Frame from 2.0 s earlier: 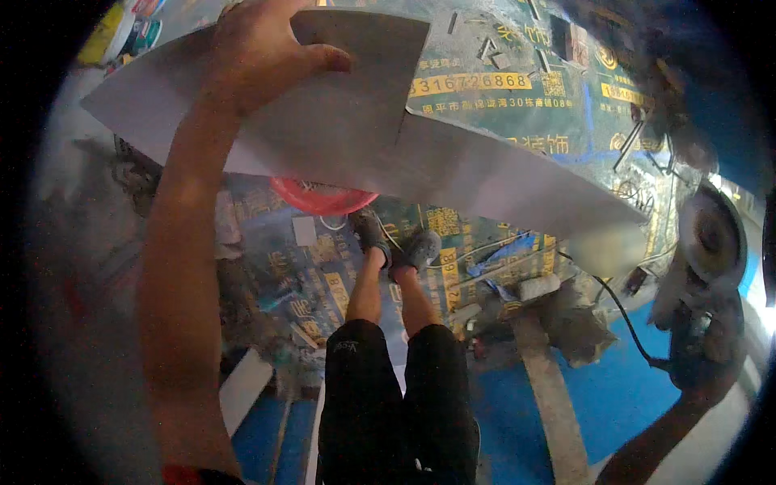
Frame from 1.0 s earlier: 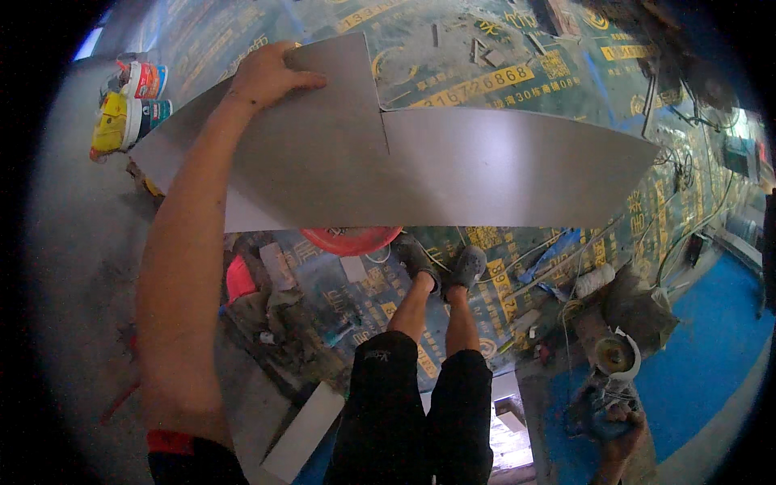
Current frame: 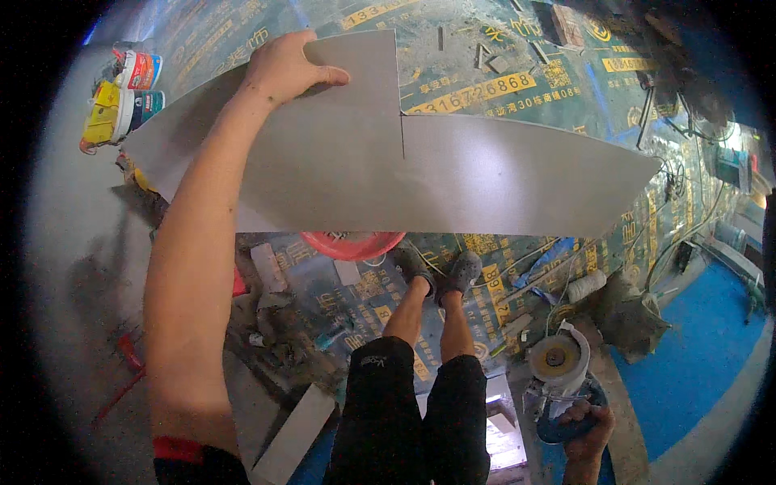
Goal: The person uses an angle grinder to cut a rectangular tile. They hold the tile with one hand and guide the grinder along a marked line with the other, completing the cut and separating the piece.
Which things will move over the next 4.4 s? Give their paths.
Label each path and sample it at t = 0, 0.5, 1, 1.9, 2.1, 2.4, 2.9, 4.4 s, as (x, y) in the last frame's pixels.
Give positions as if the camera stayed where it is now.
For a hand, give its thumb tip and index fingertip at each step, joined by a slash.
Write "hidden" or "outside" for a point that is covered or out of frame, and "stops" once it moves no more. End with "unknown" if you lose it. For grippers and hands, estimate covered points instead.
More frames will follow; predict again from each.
large grey notched tile: (382, 165) (359, 203) (342, 219) (325, 242) (326, 240) (319, 245) (322, 240) (323, 239)
handheld grinder (tile cutter): (564, 386) (603, 335) (495, 206) (478, 221) (477, 217) (479, 210) (476, 203) (476, 200)
left hand: (342, 78)/(315, 46) (310, 176)/(260, 142) (287, 195)/(241, 153) (308, 193)/(254, 169) (311, 193)/(252, 177) (321, 194)/(251, 190) (304, 193)/(253, 184) (300, 175)/(256, 170)
right hand: (598, 407)/(590, 402) (658, 373)/(645, 348) (602, 187)/(568, 172) (566, 199)/(538, 185) (566, 197)/(536, 182) (572, 187)/(542, 174) (565, 176)/(544, 163) (567, 163)/(540, 159)

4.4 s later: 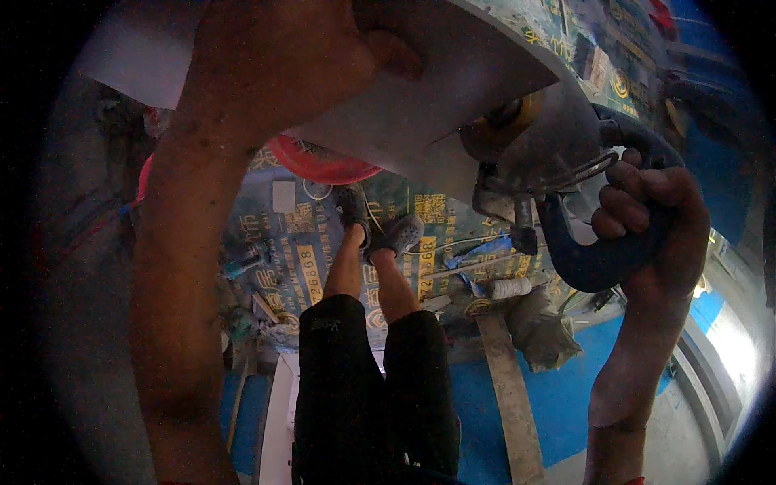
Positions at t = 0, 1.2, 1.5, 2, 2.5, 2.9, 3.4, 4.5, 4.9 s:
large grey notched tile: (394, 112) (396, 110) (448, 148) (426, 145) (453, 170) (423, 104) (367, 97) (340, 111) (297, 126)
handheld grinder (tile cutter): (561, 158) (599, 180) (686, 290) (598, 396) (513, 389) (538, 375) (495, 342) (511, 198) (510, 169)
left hand: (411, 27)/outside (393, 40)/outside (364, 68)/(329, 14) (326, 36)/(307, 7) (350, 95)/(279, 51) outside outside/(255, 18) (202, 74)/(194, 78) (184, 76)/(175, 82)
right hand: (659, 169)/(638, 155) (692, 218)/(670, 190) (717, 343)/(717, 321) (603, 412)/(598, 404) (510, 403)/(503, 397) (536, 395)/(524, 395) (511, 374)/(501, 376) (530, 201)/(525, 201) (528, 179)/(521, 181)

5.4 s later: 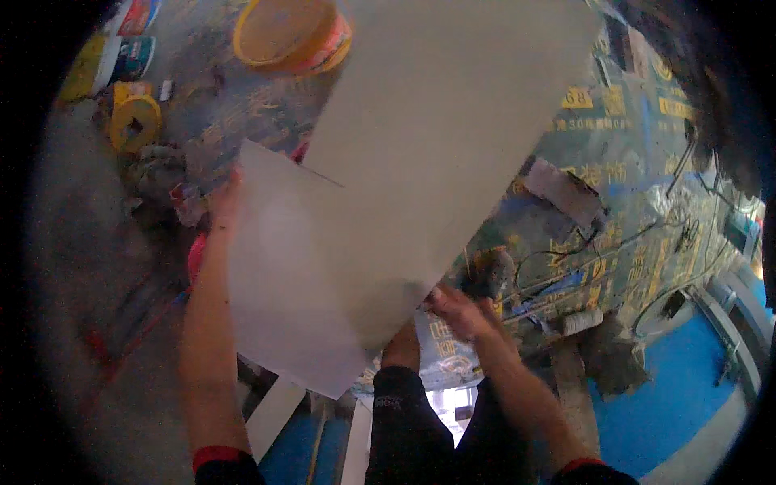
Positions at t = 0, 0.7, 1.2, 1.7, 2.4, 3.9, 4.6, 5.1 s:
large grey notched tile: (388, 194) (459, 249) (495, 225) (384, 251) (183, 219) (316, 72) (355, 42) (409, 90)
handheld grinder (tile cutter): (582, 206) (582, 206) (582, 206) (582, 206) (582, 206) (661, 228) hidden hidden
left hand: (238, 186)/(232, 184) (300, 242)/(298, 259) (334, 207)/(340, 217) (483, 420)/(386, 316) (217, 374)/(203, 337) (365, 369)/(321, 330) (427, 397)/(365, 340) (444, 420)/(385, 372)
right hand: (437, 291)/(431, 285) (502, 322)/(496, 316) (582, 313)/(588, 271) (500, 323)/(531, 276) (283, 382)/(310, 339) (658, 260)/(654, 261) unknown

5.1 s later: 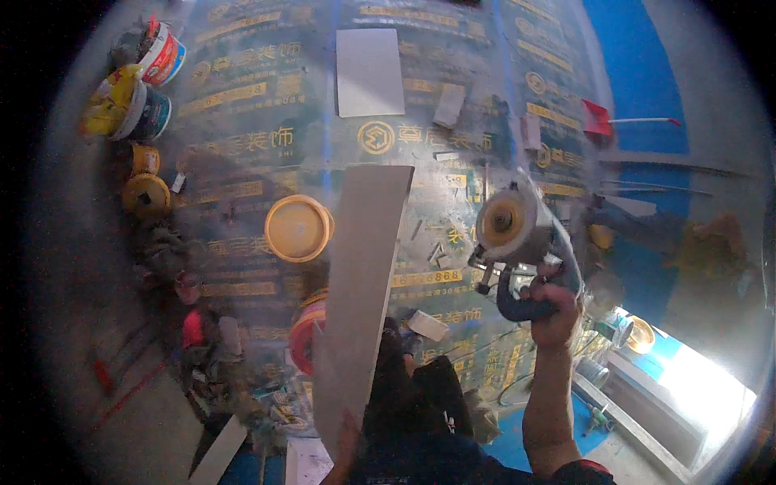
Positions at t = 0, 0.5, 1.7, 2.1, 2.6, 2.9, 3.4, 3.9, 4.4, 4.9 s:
large grey notched tile: (358, 303) (365, 305) (367, 296) (366, 292) (367, 290) (369, 290) (369, 289) stops
handheld grinder (tile cutter): (519, 249) (493, 210) (478, 188) (479, 187) (477, 189) (479, 191) stops
left hand: (366, 431)/(343, 416) (363, 392)/(341, 370) (393, 346)/(381, 314) (393, 347)/(383, 314) (394, 345)/(384, 313) (399, 347)/(387, 312) (400, 346)/(388, 311) stops
right hand: (550, 290)/(553, 268) (511, 255)/(514, 242) (489, 235)/(488, 218) (484, 236)/(492, 196) (480, 233)/(489, 192) (485, 235)/(485, 212) (489, 234)/(493, 214) stops

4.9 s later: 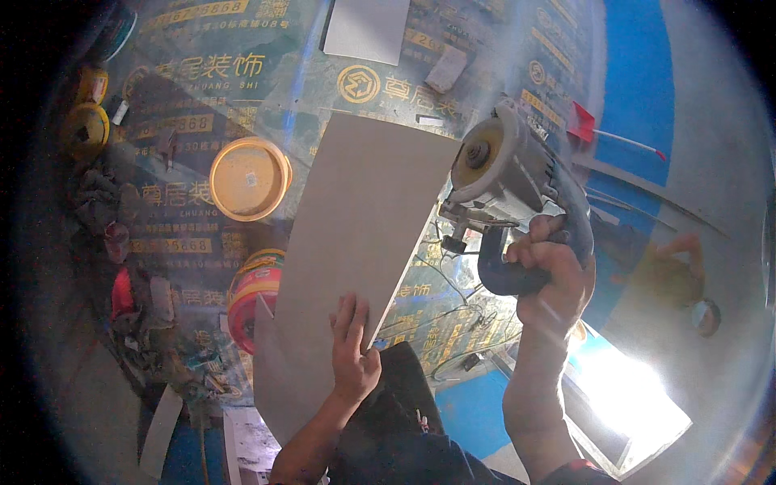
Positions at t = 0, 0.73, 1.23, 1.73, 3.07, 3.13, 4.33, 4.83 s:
handheld grinder (tile cutter): (513, 188) (508, 186) (506, 190) (505, 198) (499, 211) (498, 211) (489, 221) (485, 227)
right hand: (539, 251)/(547, 223) (547, 244)/(546, 219) (548, 250)/(545, 225) (544, 263)/(542, 230) (542, 277)/(541, 243) (540, 276)/(541, 244) (523, 288)/(530, 243) (518, 289)/(525, 250)

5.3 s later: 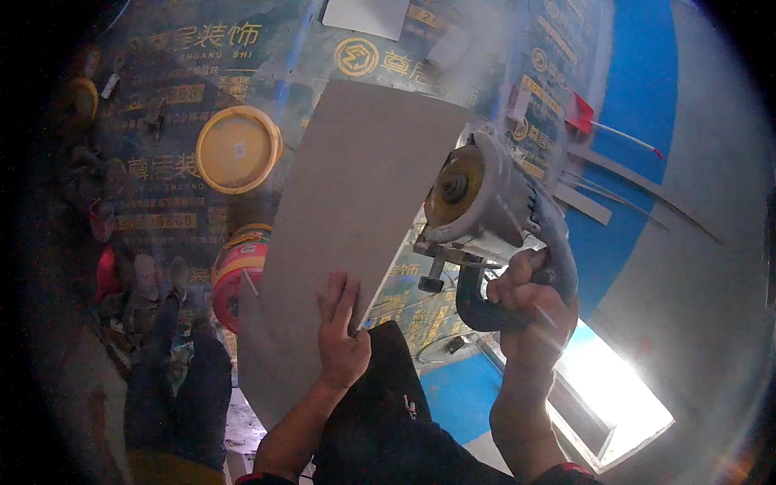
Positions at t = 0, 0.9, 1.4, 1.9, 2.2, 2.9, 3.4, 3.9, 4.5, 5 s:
handheld grinder (tile cutter): (490, 219) (484, 227) (480, 232) (477, 233) (477, 236) (470, 245) (467, 251) (464, 254) (458, 262) (455, 263)
left hand: (357, 328)/(353, 282) (364, 324)/(351, 281) (371, 323)/(349, 280) (379, 327)/(350, 279) (356, 326)/(352, 277) stops
right hand: (524, 290)/(533, 252) (516, 295)/(532, 232) (517, 301)/(524, 237) (512, 302)/(528, 235) (513, 305)/(522, 245) (516, 306)/(517, 254) (504, 326)/(516, 258) (500, 330)/(512, 262) (486, 337)/(507, 265) (485, 336)/(502, 269)

